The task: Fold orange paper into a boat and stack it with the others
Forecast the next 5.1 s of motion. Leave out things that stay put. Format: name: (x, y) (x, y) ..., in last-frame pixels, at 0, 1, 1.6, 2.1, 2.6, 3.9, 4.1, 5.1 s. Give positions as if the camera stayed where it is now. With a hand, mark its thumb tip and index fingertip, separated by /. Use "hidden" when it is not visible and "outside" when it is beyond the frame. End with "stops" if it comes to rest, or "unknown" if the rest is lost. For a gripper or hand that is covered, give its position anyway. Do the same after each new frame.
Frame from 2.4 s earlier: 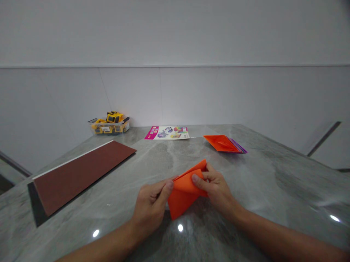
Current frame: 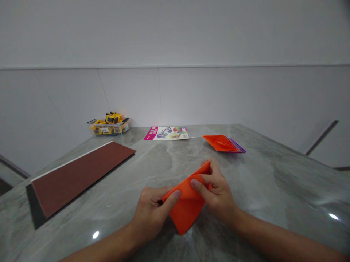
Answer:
orange paper being folded: (187, 200) (187, 200) (186, 200) (187, 201) (189, 197) (190, 203) (190, 203) (194, 228)
left hand: (181, 193)/(187, 201) (180, 192)/(188, 197) (180, 193)/(187, 196) (181, 191)/(186, 198) (173, 186)/(173, 210) (180, 193)/(171, 214) (180, 194)/(169, 215) (187, 214)/(167, 228)
right hand: (192, 178)/(195, 194) (193, 179)/(193, 193) (193, 180)/(192, 192) (193, 180)/(197, 195) (196, 175)/(201, 190) (194, 179)/(194, 193) (194, 180)/(196, 195) (186, 204)/(197, 216)

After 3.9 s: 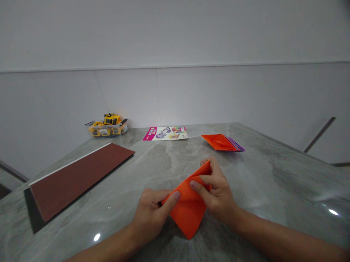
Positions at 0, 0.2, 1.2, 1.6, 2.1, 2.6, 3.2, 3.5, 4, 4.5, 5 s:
orange paper being folded: (189, 203) (189, 203) (193, 228) (194, 230) (194, 230) (194, 230) (194, 230) (194, 229) (194, 229) (194, 230) (196, 234)
left hand: (179, 193)/(170, 215) (178, 195)/(168, 216) (186, 215)/(166, 229) (179, 221)/(167, 236) (185, 228)/(170, 234) (184, 224)/(167, 233) (184, 216)/(165, 231) (184, 217)/(165, 233) (184, 217)/(165, 233) (185, 215)/(165, 233) (189, 223)/(169, 242)
right hand: (192, 179)/(193, 193) (193, 180)/(194, 195) (185, 204)/(196, 216) (184, 203)/(196, 213) (184, 203)/(197, 213) (185, 202)/(198, 211) (186, 201)/(200, 210) (187, 197)/(199, 205) (188, 197)/(199, 206) (185, 199)/(198, 207) (182, 209)/(198, 214)

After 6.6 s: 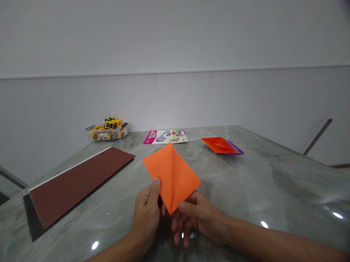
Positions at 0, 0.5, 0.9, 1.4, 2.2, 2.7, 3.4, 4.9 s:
orange paper being folded: (172, 177) (187, 184) (185, 184) (183, 186) (172, 184) (166, 173) (177, 179) (172, 178)
left hand: (161, 179)/(164, 207) (170, 183)/(176, 210) (170, 184)/(172, 220) (168, 185)/(171, 222) (167, 183)/(170, 216) (157, 180)/(167, 206) (180, 195)/(178, 223) (172, 191)/(170, 241)
right hand: (178, 202)/(169, 214) (173, 218)/(177, 248) (177, 219)/(174, 236) (185, 214)/(175, 229) (180, 196)/(182, 191) (172, 211)/(172, 219) (181, 216)/(184, 239) (182, 204)/(187, 226)

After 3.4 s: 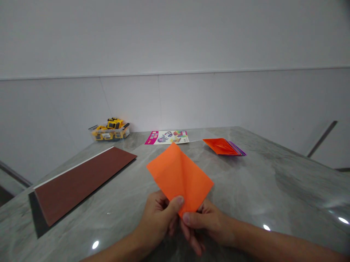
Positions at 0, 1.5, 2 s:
left hand: (183, 195)/(180, 223) (175, 191)/(173, 241) (172, 178)/(160, 174)
right hand: (184, 216)/(187, 239) (185, 204)/(190, 227) (189, 190)/(192, 215)

